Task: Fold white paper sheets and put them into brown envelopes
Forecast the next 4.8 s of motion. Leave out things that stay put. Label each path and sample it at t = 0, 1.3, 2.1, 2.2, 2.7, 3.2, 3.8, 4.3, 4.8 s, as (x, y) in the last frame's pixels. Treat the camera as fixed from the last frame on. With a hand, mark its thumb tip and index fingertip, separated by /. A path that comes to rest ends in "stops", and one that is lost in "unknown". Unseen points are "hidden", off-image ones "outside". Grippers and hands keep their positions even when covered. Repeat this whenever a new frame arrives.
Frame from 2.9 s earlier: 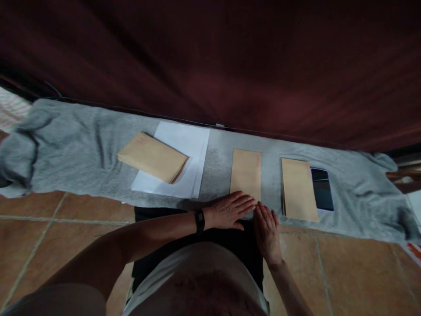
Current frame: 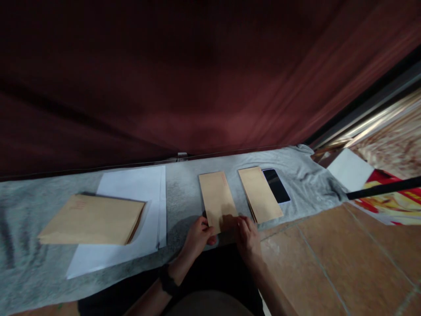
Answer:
left hand: (218, 227)/(211, 227) (231, 212)/(233, 197) (233, 251)/(234, 228) (232, 252)/(233, 228) (217, 259)/(220, 234) (218, 261)/(220, 236) (214, 246)/(213, 224) (223, 231)/(222, 231) (221, 228)/(217, 239)
right hand: (239, 227)/(233, 220) (235, 237)/(228, 228) (240, 239)/(233, 228) (240, 239)/(233, 227) (242, 237)/(236, 224) (239, 224)/(240, 223) (236, 226)/(239, 229) (238, 222)/(237, 227) (236, 224)/(236, 234)

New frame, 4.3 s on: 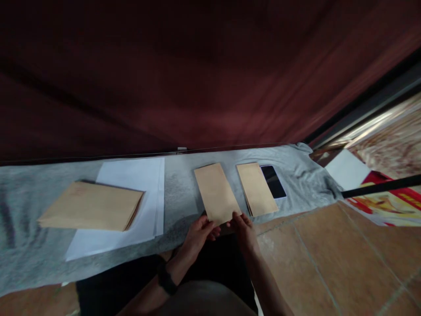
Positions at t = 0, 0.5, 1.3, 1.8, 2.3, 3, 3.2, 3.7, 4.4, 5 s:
left hand: (218, 221)/(218, 223) (217, 219)/(213, 230) (233, 205)/(235, 192) (228, 246)/(231, 220) (223, 230)/(229, 222) (217, 229)/(226, 218) (219, 237)/(226, 220) (217, 244)/(224, 222) (218, 244)/(224, 223) (215, 246)/(220, 223)
right hand: (234, 214)/(233, 219) (232, 216)/(231, 226) (234, 215)/(228, 225) (231, 219)/(228, 226) (234, 221)/(230, 224) (229, 232)/(225, 216) (230, 232)/(226, 217) (229, 225)/(226, 209) (222, 209)/(221, 195) (231, 218)/(233, 203)

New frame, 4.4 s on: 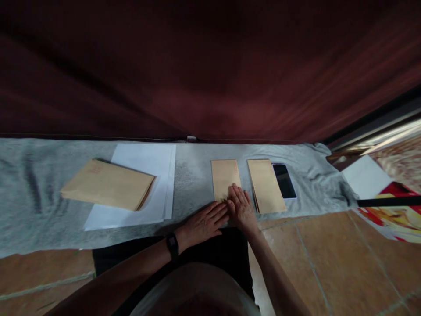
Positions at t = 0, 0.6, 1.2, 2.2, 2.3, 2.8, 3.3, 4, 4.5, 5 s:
brown envelope: (226, 185) (227, 186) (227, 182) (265, 184) stops
white paper sheet: (141, 169) (141, 169) (141, 169) (141, 169) (141, 169) (141, 169) (141, 169) (141, 169) (141, 169) (138, 177)
left hand: (223, 234)/(231, 215) (220, 235)/(226, 215) (215, 229)/(225, 214) (219, 227)/(228, 213) (219, 228)/(228, 213) (218, 230)/(227, 214) (217, 227)/(222, 212) (140, 206)/(139, 195) (132, 206)/(134, 197) (134, 205)/(135, 202)
right hand: (229, 202)/(229, 188) (238, 211)/(241, 197) (241, 210)/(242, 203) (285, 204)/(285, 201) (284, 204)/(283, 201) (282, 206)/(284, 204) (278, 208)/(281, 203) (170, 204)/(165, 199) (162, 207)/(159, 200) (162, 209)/(159, 201)

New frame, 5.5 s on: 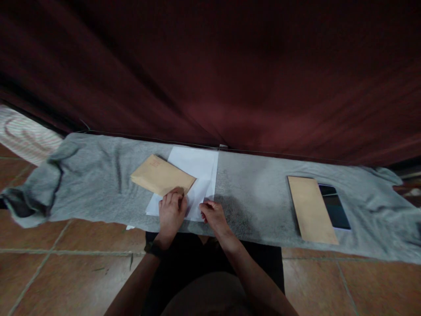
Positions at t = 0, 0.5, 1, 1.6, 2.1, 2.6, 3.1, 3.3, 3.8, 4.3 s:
white paper sheet: (190, 176) (190, 176) (191, 175) (192, 174) (247, 194) (247, 192) (247, 192) (246, 193) (246, 192) (250, 192)
left hand: (185, 198)/(184, 199) (193, 213)/(193, 202) (189, 207)/(187, 209) (184, 215)/(196, 198) (195, 215)/(203, 202) (248, 196)/(249, 183) (250, 180)/(250, 169) (247, 177)/(250, 166) (240, 179)/(236, 166) (237, 220)/(238, 201)
right hand: (199, 205)/(199, 209) (200, 202)/(203, 211) (201, 205)/(203, 208) (206, 195)/(204, 200) (268, 208)/(266, 211) (269, 208)/(265, 205) (264, 194)/(264, 183) (248, 178)/(249, 169) (263, 181)/(269, 172) (257, 214)/(262, 199)

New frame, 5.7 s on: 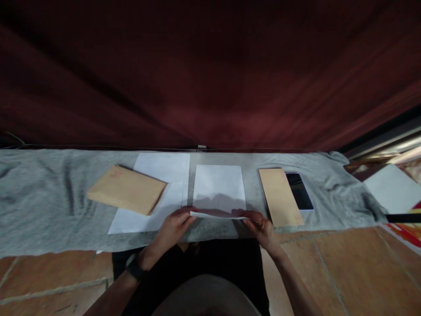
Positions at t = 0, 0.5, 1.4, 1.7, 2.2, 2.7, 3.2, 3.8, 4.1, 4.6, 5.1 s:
white paper sheet: (219, 199) (219, 192) (219, 181) stops
left hand: (194, 216)/(198, 216) (195, 194)/(194, 200) (197, 179)/(193, 182) (197, 176)/(194, 179) (198, 176)/(194, 177) (198, 176)/(193, 177) (222, 183)/(220, 171) (215, 182)/(214, 169) (211, 180)/(206, 167) (223, 184)/(220, 171) (214, 182)/(210, 169)
right hand: (245, 221)/(240, 216) (244, 195)/(243, 202) (240, 180)/(244, 185) (239, 178)/(244, 181) (239, 176)/(244, 173) (221, 183)/(225, 171) (224, 184)/(225, 172) (216, 176)/(218, 167) (225, 178)/(230, 167) (231, 179)/(237, 168) (231, 178)/(237, 168)

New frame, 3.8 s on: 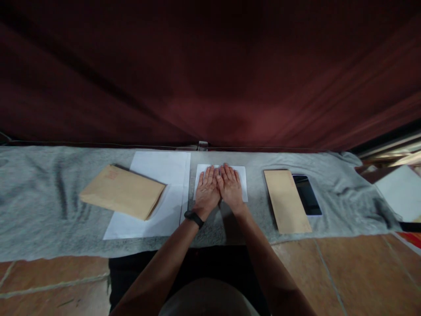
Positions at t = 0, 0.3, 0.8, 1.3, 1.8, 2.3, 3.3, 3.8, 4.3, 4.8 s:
white paper sheet: (221, 183) (221, 183) (221, 183) (222, 183) (221, 183) (221, 182) (234, 191) (230, 185) (228, 200) (229, 201)
left hand: (217, 184)/(217, 170) (213, 182)/(208, 168) (226, 187)/(223, 173) (216, 184)/(212, 170) (215, 184)/(210, 171) (214, 192)/(208, 177) (230, 221)/(229, 200) (218, 197)/(235, 193) (233, 226)/(240, 233) (233, 209)/(232, 194)
right hand: (219, 178)/(221, 168) (228, 180)/(233, 168) (235, 182)/(242, 170) (234, 180)/(241, 169) (228, 184)/(232, 171) (243, 187)/(248, 180) (260, 199)/(260, 203) (263, 201)/(263, 190) (254, 207)/(253, 195) (249, 206)/(249, 194)

